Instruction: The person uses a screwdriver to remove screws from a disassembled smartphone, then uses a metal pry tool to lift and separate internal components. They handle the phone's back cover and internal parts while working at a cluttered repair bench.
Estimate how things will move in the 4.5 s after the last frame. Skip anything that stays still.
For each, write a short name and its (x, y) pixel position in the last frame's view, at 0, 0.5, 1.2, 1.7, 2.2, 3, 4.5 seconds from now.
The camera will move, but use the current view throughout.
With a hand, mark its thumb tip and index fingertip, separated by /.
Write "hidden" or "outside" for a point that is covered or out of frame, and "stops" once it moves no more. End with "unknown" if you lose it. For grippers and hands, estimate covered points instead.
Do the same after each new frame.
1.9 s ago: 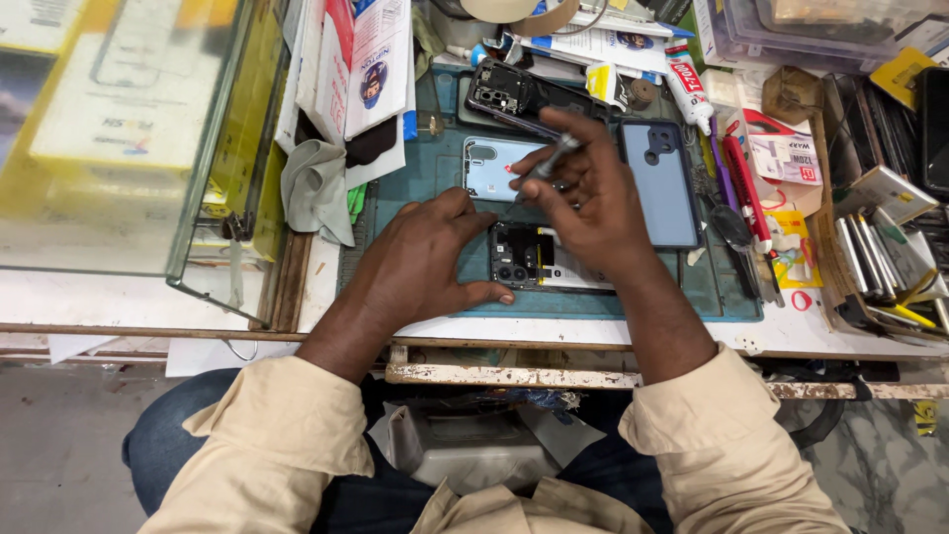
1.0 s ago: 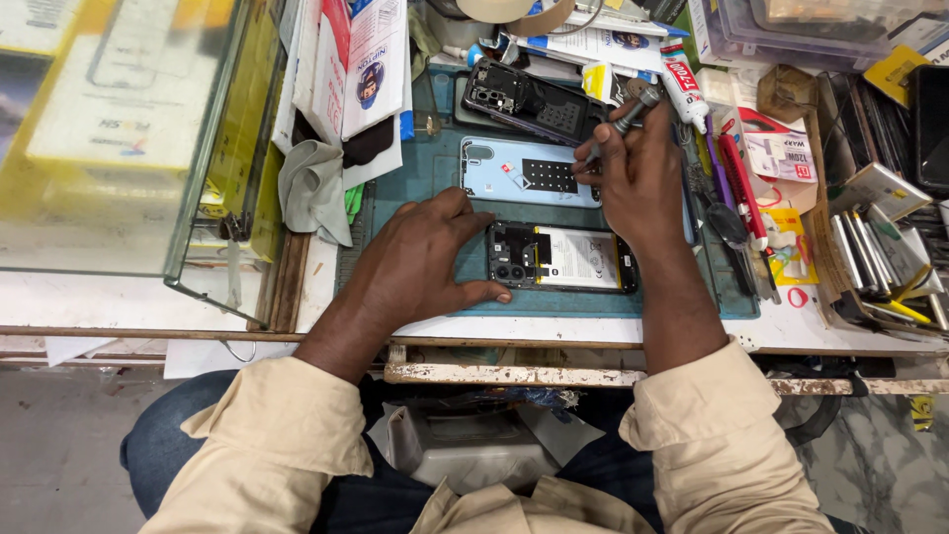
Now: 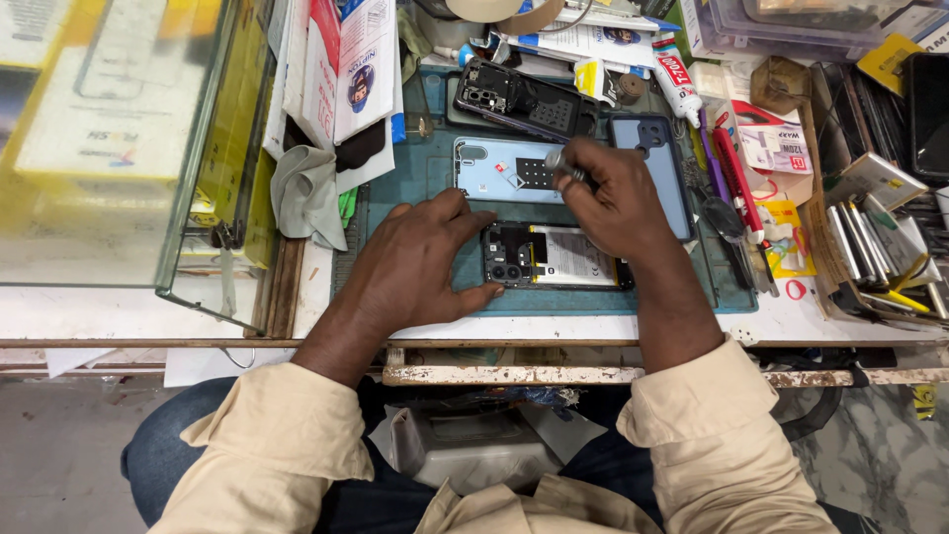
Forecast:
small silver screwdriver: (571, 171) (596, 179) (683, 141) (669, 167) (650, 168) (642, 229) (642, 229)
thin metal pry tool: (677, 268) (677, 268) (677, 268) (677, 268) (677, 268) (709, 274) (645, 253)
right hand: (559, 179)/(571, 181) (568, 195)/(574, 189) (659, 160)/(675, 143) (650, 186)/(650, 155) (661, 192)/(671, 168) (721, 305)/(732, 304) (581, 240)/(582, 230)

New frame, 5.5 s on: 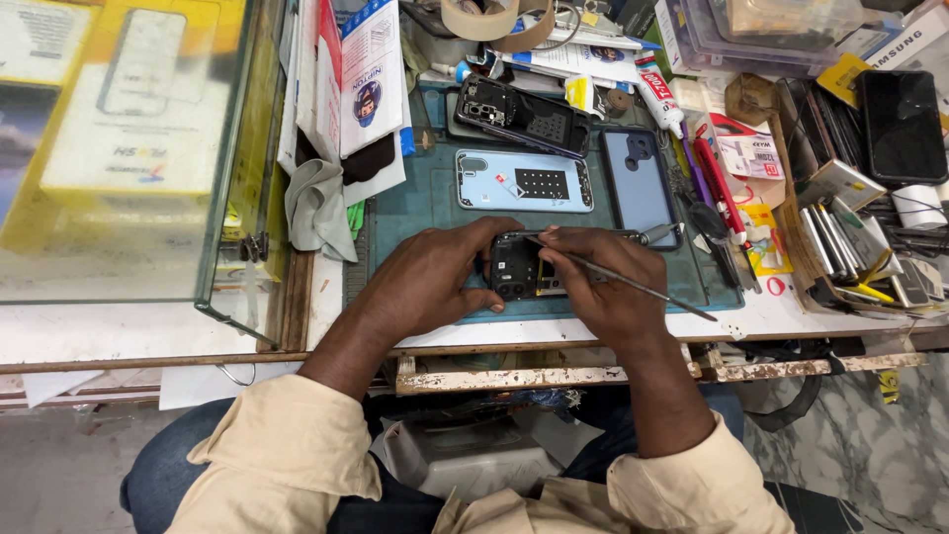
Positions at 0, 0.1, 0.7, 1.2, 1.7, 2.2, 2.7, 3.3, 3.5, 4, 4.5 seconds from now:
thin metal pry tool: (623, 279) (620, 277) (622, 195) (608, 191) (573, 144) (602, 188) (569, 143) (613, 178) (592, 216) (580, 177) (578, 145)
right hand: (545, 252)/(553, 241) (543, 250)/(553, 239) (540, 222)/(549, 225) (534, 223)/(546, 222) (532, 199)/(539, 183) (545, 219)/(551, 210) (529, 200)/(536, 187) (546, 217)/(556, 204) (546, 231)/(548, 224) (538, 212)/(551, 204) (534, 206)/(543, 196)

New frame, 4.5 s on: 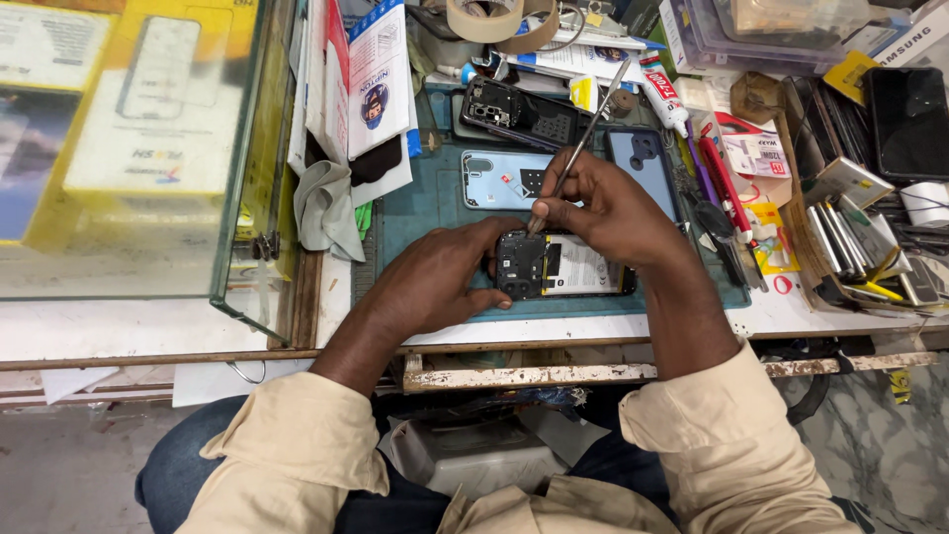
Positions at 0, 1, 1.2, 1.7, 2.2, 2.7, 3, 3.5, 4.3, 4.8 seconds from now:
thin metal pry tool: (581, 144) (714, 226) (663, 259) (651, 230) (646, 231) (589, 152) (572, 147) (551, 159) (598, 158) (568, 225)
right hand: (538, 204)/(547, 194) (666, 214)/(636, 212) (607, 226)/(600, 206) (581, 227)/(576, 227) (575, 231)/(571, 231) (560, 185)/(556, 197) (543, 181)/(543, 199) (528, 182)/(530, 205) (588, 156)/(575, 176) (553, 262)/(554, 244)

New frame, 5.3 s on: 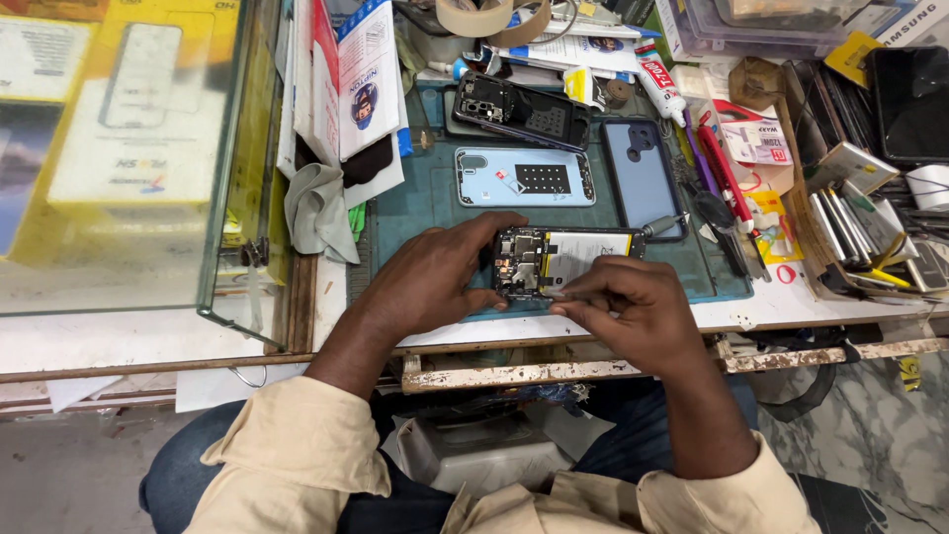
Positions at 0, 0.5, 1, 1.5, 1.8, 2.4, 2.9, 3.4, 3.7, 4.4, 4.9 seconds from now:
small silver screwdriver: (660, 225) (660, 225) (660, 225) (660, 225) (660, 225) (660, 225) (660, 225) (689, 213) (714, 214) (719, 226) (720, 229)
thin metal pry tool: (586, 298) (591, 340) (603, 388) (586, 185) (504, 207) (568, 187) (669, 229) (684, 221) (717, 240) (724, 253) (730, 254)
black plastic motherboard cover: (529, 298) (530, 314) (546, 311) (530, 176) (490, 170) stops
left hand: (502, 314)/(517, 220) (499, 309)/(520, 218) (507, 309)/(521, 220) (503, 312)/(507, 234) (500, 310)/(505, 230) (499, 310)/(503, 232) (509, 304)/(513, 236) (510, 305)/(514, 236) (513, 305)/(517, 234) (521, 309)/(535, 229) (522, 308)/(531, 228)
right hand: (561, 309)/(568, 296) (575, 339)/(561, 326) (578, 333)/(590, 338) (554, 185)/(564, 172) (512, 187)/(513, 175) (565, 189)/(560, 156) (658, 243)/(662, 214) (681, 233)/(687, 214) (699, 231)/(710, 213) (706, 240)/(714, 219) (716, 240)/(716, 221)

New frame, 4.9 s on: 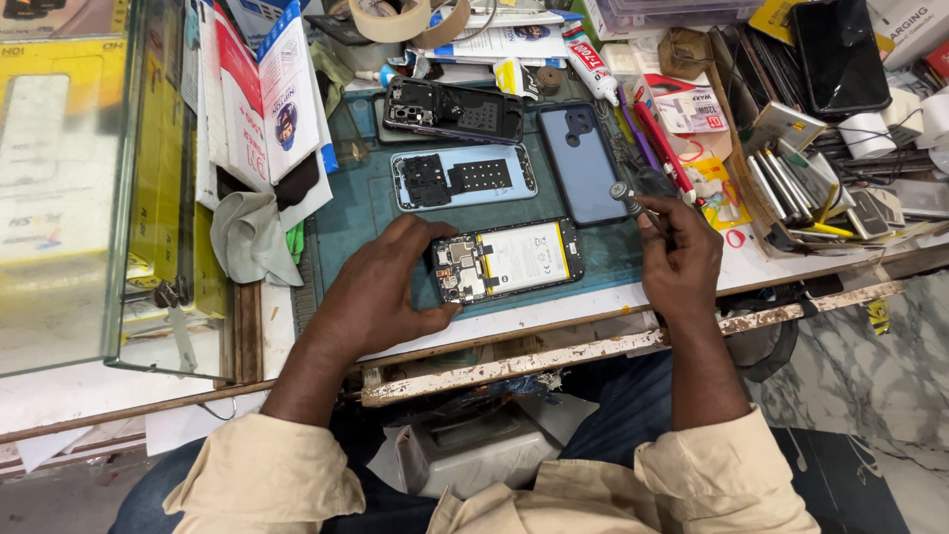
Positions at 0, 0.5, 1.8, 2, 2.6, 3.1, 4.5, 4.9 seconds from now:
small silver screwdriver: (639, 208) (635, 209) (634, 249) stops
thin metal pry tool: (658, 230) (658, 230) outside (884, 267) (734, 145) (687, 195) (662, 208) (662, 208)
opened smartphone with white battery and cracked screen: (507, 261) (505, 263) (527, 256) (525, 258) (513, 258) (514, 258) (494, 264) (497, 265)
left hand: (453, 312)/(451, 231) (452, 312)/(448, 235) (478, 303)/(474, 228) (477, 307)/(473, 236) (463, 305)/(460, 226) (461, 309)/(459, 226) (442, 314)/(440, 234) (447, 315)/(445, 232)
right hand: (643, 218)/(641, 199) (643, 222)/(642, 207) (934, 268)/(925, 198) outside (723, 189)/(731, 156) (698, 205)/(702, 174) (499, 294)/(502, 229) (497, 289)/(503, 240)

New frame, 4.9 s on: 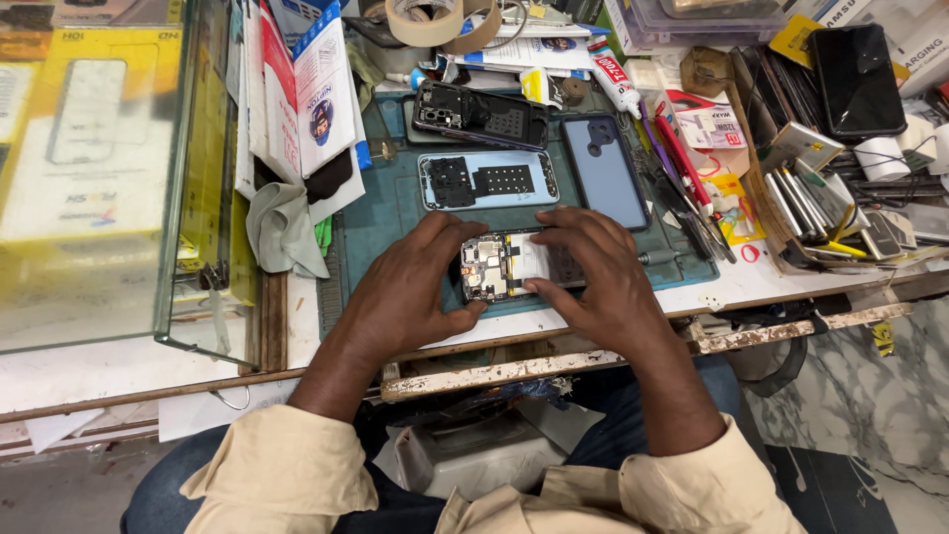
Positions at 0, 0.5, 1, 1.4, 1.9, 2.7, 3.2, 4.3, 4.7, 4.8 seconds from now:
opened smartphone with white battery and cracked screen: (531, 264) (521, 263) (540, 242) (576, 198) (525, 224) (523, 245) (524, 248) (530, 265) stops
left hand: (479, 310)/(482, 229) (471, 313)/(469, 227) (489, 321)/(449, 171) (501, 311)/(463, 179) (510, 317)/(461, 186) (513, 319)/(497, 210) (507, 320)/(487, 211) (501, 333)/(483, 241) stops
right hand: (528, 287)/(537, 240) (520, 307)/(520, 223) (545, 293)/(548, 196) (627, 205)/(558, 174) (545, 244)/(519, 195) (538, 292)/(529, 209) (539, 294)/(532, 203) (533, 312)/(525, 221) stops

